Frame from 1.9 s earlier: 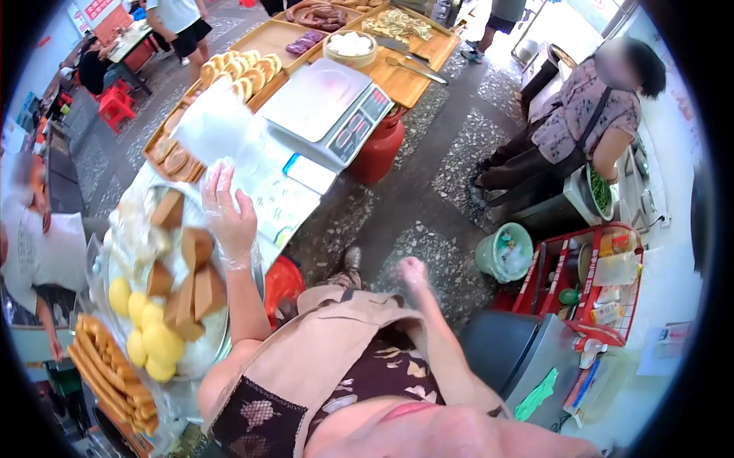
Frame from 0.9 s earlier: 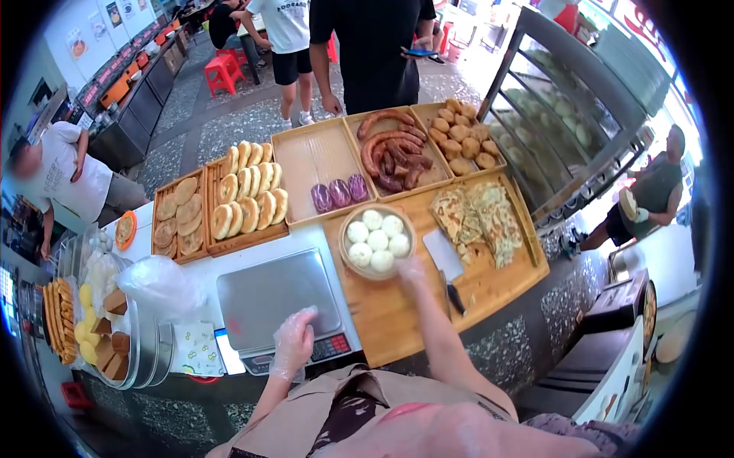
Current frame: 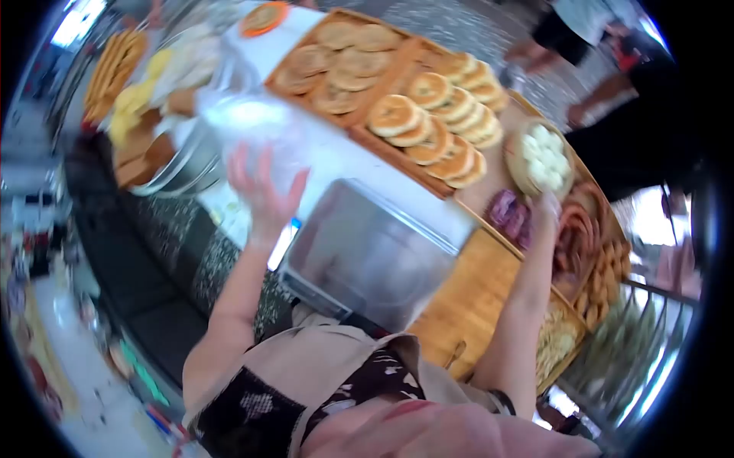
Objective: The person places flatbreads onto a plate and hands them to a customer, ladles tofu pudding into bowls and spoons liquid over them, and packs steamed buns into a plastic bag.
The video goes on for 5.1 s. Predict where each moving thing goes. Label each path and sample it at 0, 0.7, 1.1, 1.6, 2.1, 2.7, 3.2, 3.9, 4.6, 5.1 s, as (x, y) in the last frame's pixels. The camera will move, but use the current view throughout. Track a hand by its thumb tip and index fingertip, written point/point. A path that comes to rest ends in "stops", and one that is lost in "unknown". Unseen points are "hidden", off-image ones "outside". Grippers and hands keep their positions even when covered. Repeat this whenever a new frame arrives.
clear plastic bag: hidden (474, 325) (515, 457) (536, 444) (541, 415) (565, 413) (561, 417) (559, 410) (564, 409) (565, 415)
steel steamer drawer: hidden hidden hidden hidden (567, 418) (549, 398) stops
large white steamed bun: hidden hidden hidden hidden hidden hidden (557, 402) (554, 422) (567, 406) (569, 412)
large white steamed bun: hidden hidden hidden hidden hidden hidden (563, 407) (563, 407) (561, 406) (571, 426)
left hand: (308, 175)/(281, 150) (428, 390)/(452, 396) outside/(554, 429) (523, 453)/(522, 449) (551, 417)/(545, 424) (570, 413)/(567, 416) (570, 410)/(568, 410) (566, 405)/(566, 401) (568, 413)/(567, 406) (564, 418)/(563, 412)
right hand: (545, 182)/(543, 181) (489, 372)/(476, 354) outside (521, 454)/(532, 457) (546, 418)/(547, 411) (536, 409)/(537, 406) (556, 401)/(561, 396) (557, 425)/(559, 414) (558, 400)/(567, 401) (568, 427)/(575, 417)

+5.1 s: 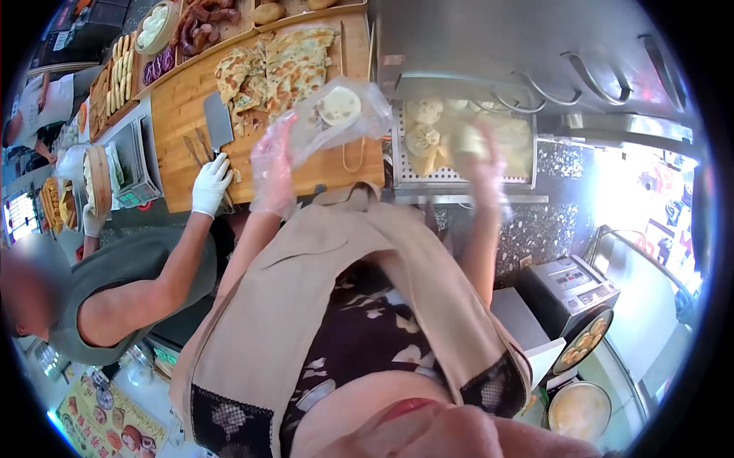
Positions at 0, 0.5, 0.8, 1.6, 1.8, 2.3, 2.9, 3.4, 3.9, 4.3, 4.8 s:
clear plastic bag: (333, 118) (300, 119) (300, 123) (255, 175) (276, 166) (293, 182) (279, 181) (266, 126) (189, 31) outside outside
steel steamer drawer: (464, 143) (464, 141) (443, 116) (473, 126) stops
large white steamed bun: (338, 106) (317, 108) (311, 114) hidden hidden hidden hidden hidden hidden hidden hidden
large white steamed bun: (471, 142) (276, 140) (275, 147) hidden hidden hidden hidden hidden hidden hidden hidden
left hand: (286, 123)/(294, 118) (244, 133)/(251, 122) (265, 146)/(269, 132) (249, 173)/(240, 144) (283, 186)/(277, 150) (291, 178)/(287, 144) (278, 170)/(274, 145) (274, 72)/(280, 42) outside outside outside
right hand: (466, 149)/(468, 121) (491, 195)/(477, 197) (464, 122)/(455, 120) (258, 176)/(250, 163) (284, 175)/(279, 166) (290, 170)/(286, 164) (288, 152)/(289, 154) (255, 100)/(249, 74) (351, 118)/(351, 109) (370, 140)/(373, 139) (365, 151)/(367, 151)

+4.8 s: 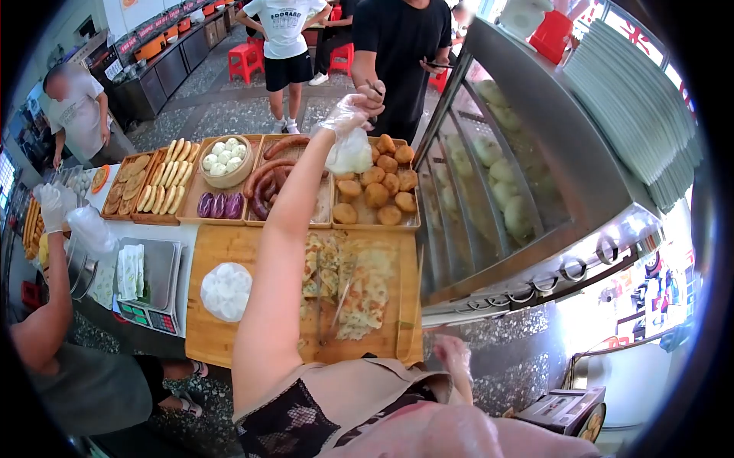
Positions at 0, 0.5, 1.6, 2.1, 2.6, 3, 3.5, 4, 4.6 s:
clear plastic bag: (350, 149) (362, 123) hidden hidden hidden hidden hidden hidden hidden
left hand: (373, 117)/(370, 101) (366, 92)/(350, 76) (571, 341)/(583, 329) (621, 294)/(629, 289) (661, 260)/(665, 258) (665, 231)/(664, 226) (665, 232)/(665, 226) (666, 231)/(665, 226) (658, 254)/(662, 249)
right hand: (443, 339)/(441, 339) (442, 341)/(438, 341) (558, 354)/(554, 351) (604, 316)/(602, 314) (617, 285)/(615, 284) (624, 271)/(622, 272) (614, 268)/(613, 271) (610, 263)/(608, 266) (613, 268)/(610, 272)

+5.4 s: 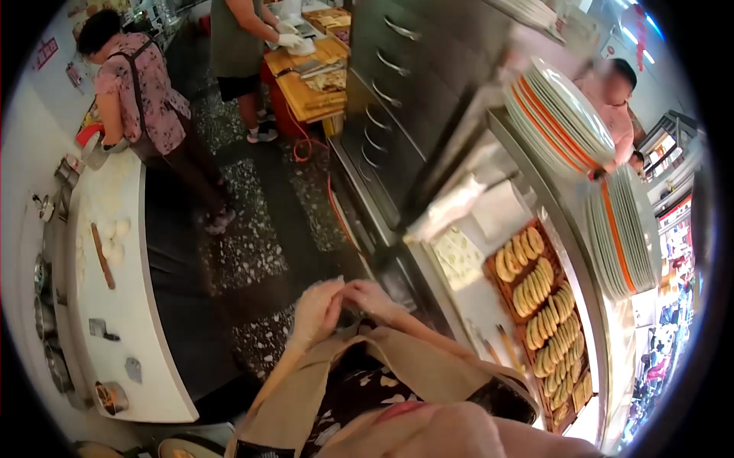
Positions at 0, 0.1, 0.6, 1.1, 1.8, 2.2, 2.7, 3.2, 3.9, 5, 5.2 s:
silver metal tongs: (325, 72) (325, 72) (325, 72) (325, 72) (325, 72) (325, 72) (325, 72) (325, 72) (325, 72) (299, 57) (300, 59)
left hand: (337, 294)/(340, 282) (314, 266)/(318, 255) (252, 121)/(256, 113) (241, 77)/(245, 72) (253, 57)/(256, 55) (271, 52)/(274, 51) (289, 49)/(294, 47) (280, 41)/(284, 40) (273, 44)/(276, 42) (285, 56)/(290, 58) (285, 59)/(289, 62)
right hand: (345, 288)/(343, 292) (329, 257)/(326, 262) (278, 122)/(277, 127) (273, 89)/(272, 92) (270, 67)/(270, 71) (285, 61)/(284, 64) (306, 60)/(305, 63) (287, 49)/(287, 51) (282, 49)/(281, 52) (287, 58)/(287, 63) (285, 59)/(285, 66)

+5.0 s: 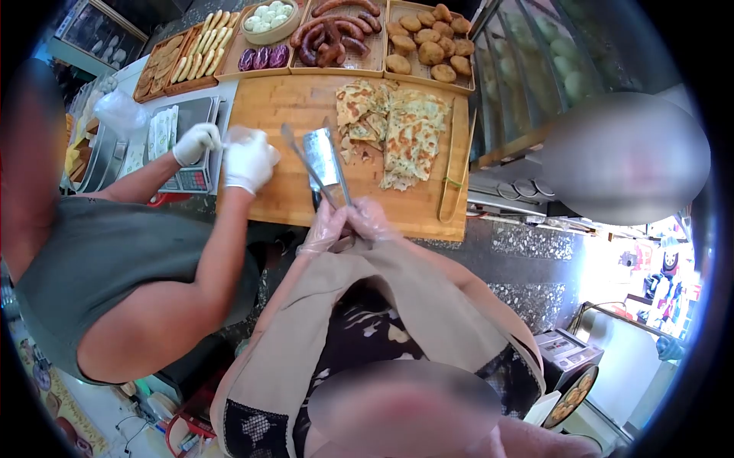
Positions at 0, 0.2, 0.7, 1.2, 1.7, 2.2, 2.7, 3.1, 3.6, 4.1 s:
silver metal tongs: (322, 169) (329, 170) (337, 170) (321, 139) (314, 141) stops
left hand: (346, 209)/(340, 197) (343, 210)/(339, 200) (342, 204)/(345, 201) (315, 173)/(318, 160) (302, 156)/(296, 146) (300, 201)/(292, 196) stops
right hand: (349, 207)/(353, 210) (346, 211)/(354, 215) (356, 201)/(360, 211) (365, 204)/(369, 211) (374, 207)/(377, 215) (386, 192)/(388, 202) (395, 189)/(395, 209) stops

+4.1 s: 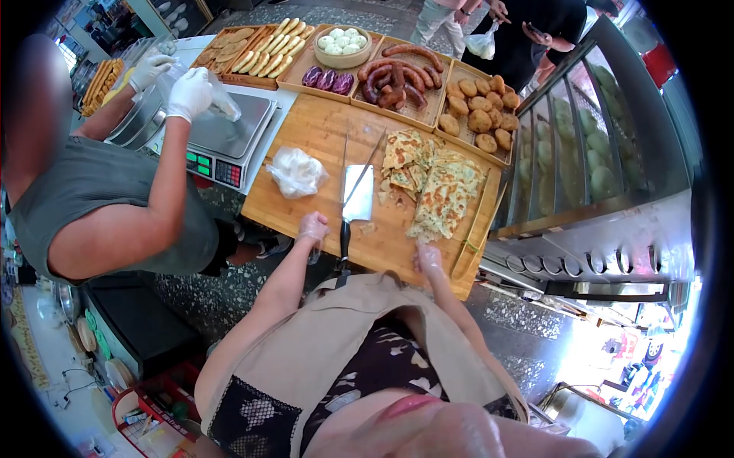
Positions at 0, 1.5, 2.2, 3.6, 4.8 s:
left hand: (328, 229)/(324, 223) (328, 192)/(330, 183) (328, 193)/(330, 179) (330, 189)/(333, 175) (320, 218)/(320, 208)
right hand: (419, 240)/(415, 255) (349, 81)/(357, 65) (335, 56)/(348, 43) (333, 53)/(347, 40) (409, 222)/(406, 239)

